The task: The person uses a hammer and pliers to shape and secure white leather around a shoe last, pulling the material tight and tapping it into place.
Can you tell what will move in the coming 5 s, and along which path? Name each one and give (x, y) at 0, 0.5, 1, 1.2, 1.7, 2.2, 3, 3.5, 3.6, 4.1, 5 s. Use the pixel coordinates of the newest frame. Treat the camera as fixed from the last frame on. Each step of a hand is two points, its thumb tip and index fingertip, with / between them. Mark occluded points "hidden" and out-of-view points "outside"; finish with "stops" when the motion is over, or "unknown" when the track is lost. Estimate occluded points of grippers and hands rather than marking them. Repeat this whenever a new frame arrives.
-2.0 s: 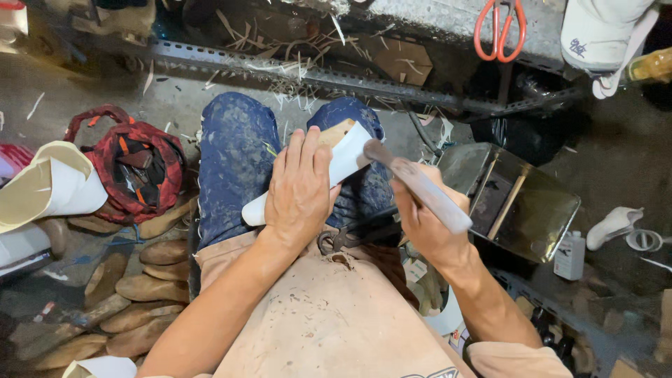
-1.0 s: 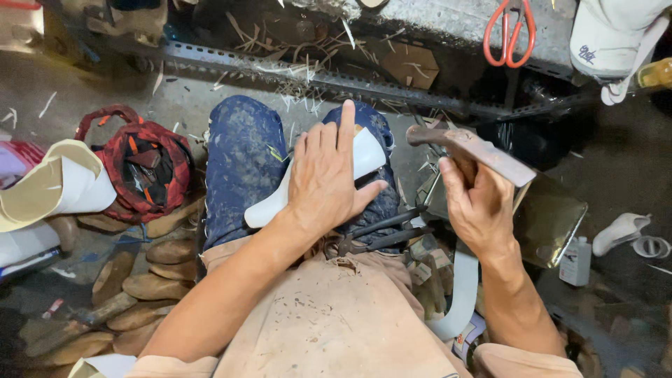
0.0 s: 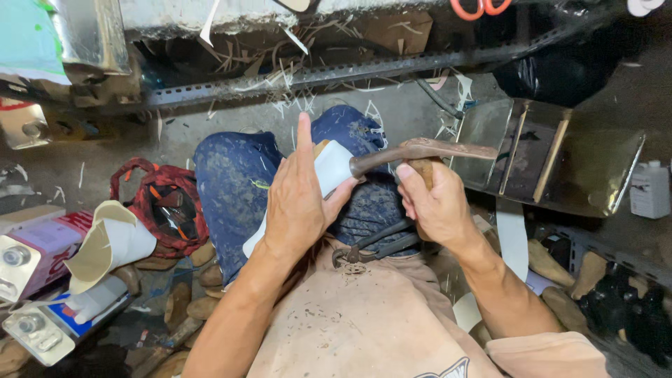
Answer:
shoe last with white leather: (328, 173) (316, 189) (311, 191) (309, 194) (312, 195) (309, 195) (306, 190) (315, 198) stops
wooden-handled cobbler's hammer: (422, 163) (421, 135) (373, 96) (386, 123) (393, 212) (395, 214) (445, 186) (397, 197) (396, 197) (412, 201) (388, 207)
left hand: (356, 181)/(304, 116) (330, 170)/(311, 140) (323, 175)/(304, 144) (318, 174)/(300, 146) (323, 177)/(303, 145) (319, 176)/(298, 144) (331, 213)/(291, 157) (330, 205)/(296, 162) stops
right hand: (412, 157)/(414, 196) (395, 141)/(399, 176) (349, 135)/(393, 151) (375, 146)/(382, 125) (351, 207)/(358, 190) (346, 202)/(354, 194) (418, 188)/(410, 184) (379, 198)/(392, 193) (376, 192)/(385, 189) (384, 190)/(400, 203) (386, 210)/(396, 210)

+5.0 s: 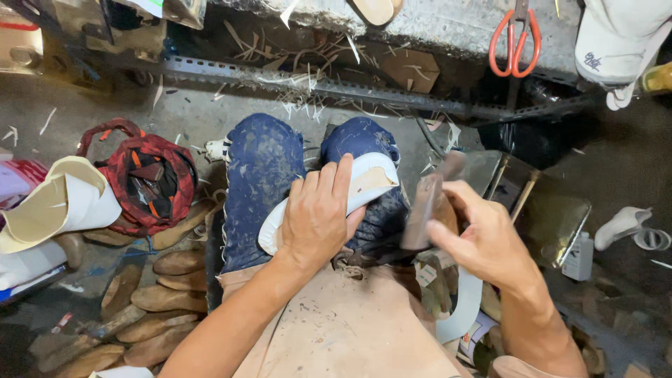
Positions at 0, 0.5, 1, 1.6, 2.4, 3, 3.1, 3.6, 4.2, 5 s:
shoe last with white leather: (355, 187) (360, 189) (318, 207) (330, 185) (333, 194) (341, 241) (337, 243) (287, 188) (289, 197) (277, 193)
wooden-handled cobbler's hammer: (436, 205) (493, 205) (564, 210) (472, 9) (473, 19) stops
black-handled lasting pliers: (373, 257) (373, 257) (373, 257) (373, 257) (373, 257) (394, 270) (399, 271) (364, 242) (332, 280) (314, 241)
left hand: (363, 199)/(349, 151) (361, 206)/(351, 158) (311, 187)/(317, 150) (337, 192)/(315, 147) (343, 159)/(337, 111) (352, 272)/(313, 246) (347, 273)/(286, 255) (271, 192)/(242, 145) (245, 165)/(251, 117) (213, 147)/(248, 136)
right hand: (429, 208)/(436, 210) (449, 199)/(446, 193) (556, 221)/(543, 209) (463, 21)/(471, 2) (352, 149)/(355, 138) (398, 250)/(404, 247) (411, 252)/(408, 261) (363, 259)/(347, 244) (339, 291)/(298, 284) (325, 261)/(325, 263)

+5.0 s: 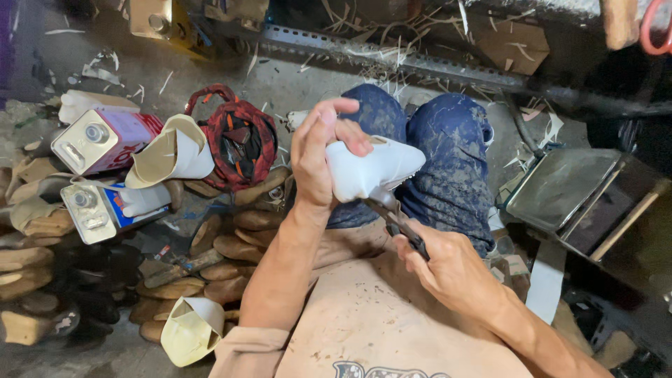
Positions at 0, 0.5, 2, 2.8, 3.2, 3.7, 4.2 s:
shoe last with white leather: (373, 168) (370, 177) (381, 187) (396, 172) (391, 185) stops
black-handled lasting pliers: (397, 223) (386, 234) (392, 238) (390, 217) (379, 241) (376, 240) (378, 231)
left hand: (324, 116)/(353, 111) (356, 198)/(347, 151) (360, 208)/(360, 168) (351, 185)/(351, 152) (359, 208)/(354, 171) (352, 196)/(349, 160) (356, 206)/(349, 170)
right hand: (402, 245)/(402, 247) (389, 250)/(386, 243) (404, 254)/(403, 236) (391, 232)/(386, 243) (392, 261)/(390, 242) (387, 259)/(373, 234) (379, 242)/(386, 245)

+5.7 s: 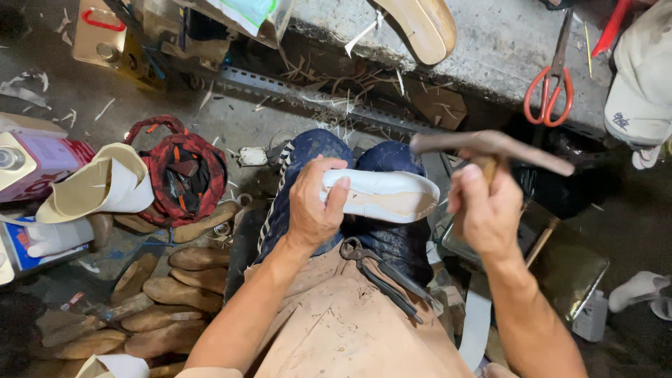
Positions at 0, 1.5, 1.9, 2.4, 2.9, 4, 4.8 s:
shoe last with white leather: (378, 195) (360, 216) (359, 200) (350, 210) (378, 218) (356, 210) (361, 210)
wooden-handled cobbler's hammer: (485, 163) (516, 63) stops
black-handled lasting pliers: (382, 275) (382, 275) (387, 276) (406, 284) (463, 293) (402, 294) (431, 256)
left hand: (341, 179)/(341, 165) (338, 253)/(323, 203) (352, 214)/(350, 178) (327, 223)/(338, 173) (373, 243)/(392, 202) (340, 216)/(348, 180) (352, 229)/(362, 195)
right hand: (472, 162)/(461, 173) (497, 92)/(500, 83) (382, 273)/(389, 262) (367, 277)/(355, 262) (431, 268)/(428, 245) (384, 303)/(375, 286) (419, 253)/(405, 243)

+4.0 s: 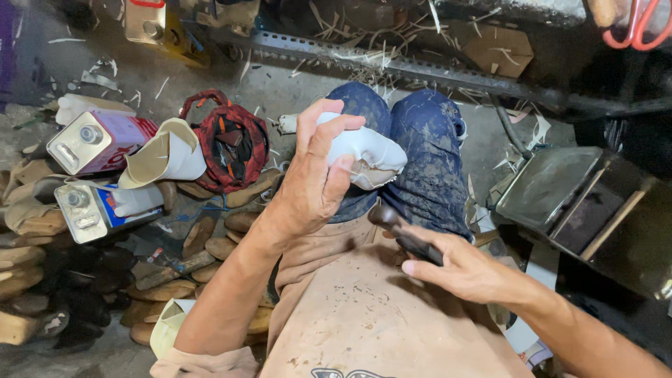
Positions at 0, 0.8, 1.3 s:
black-handled lasting pliers: (407, 237) (419, 179) (385, 187)
left hand: (345, 158)/(357, 122) (360, 173)/(373, 136) (356, 170)/(366, 136)
right hand: (407, 258)/(401, 242) (444, 204)/(429, 193) (458, 212)/(434, 186)

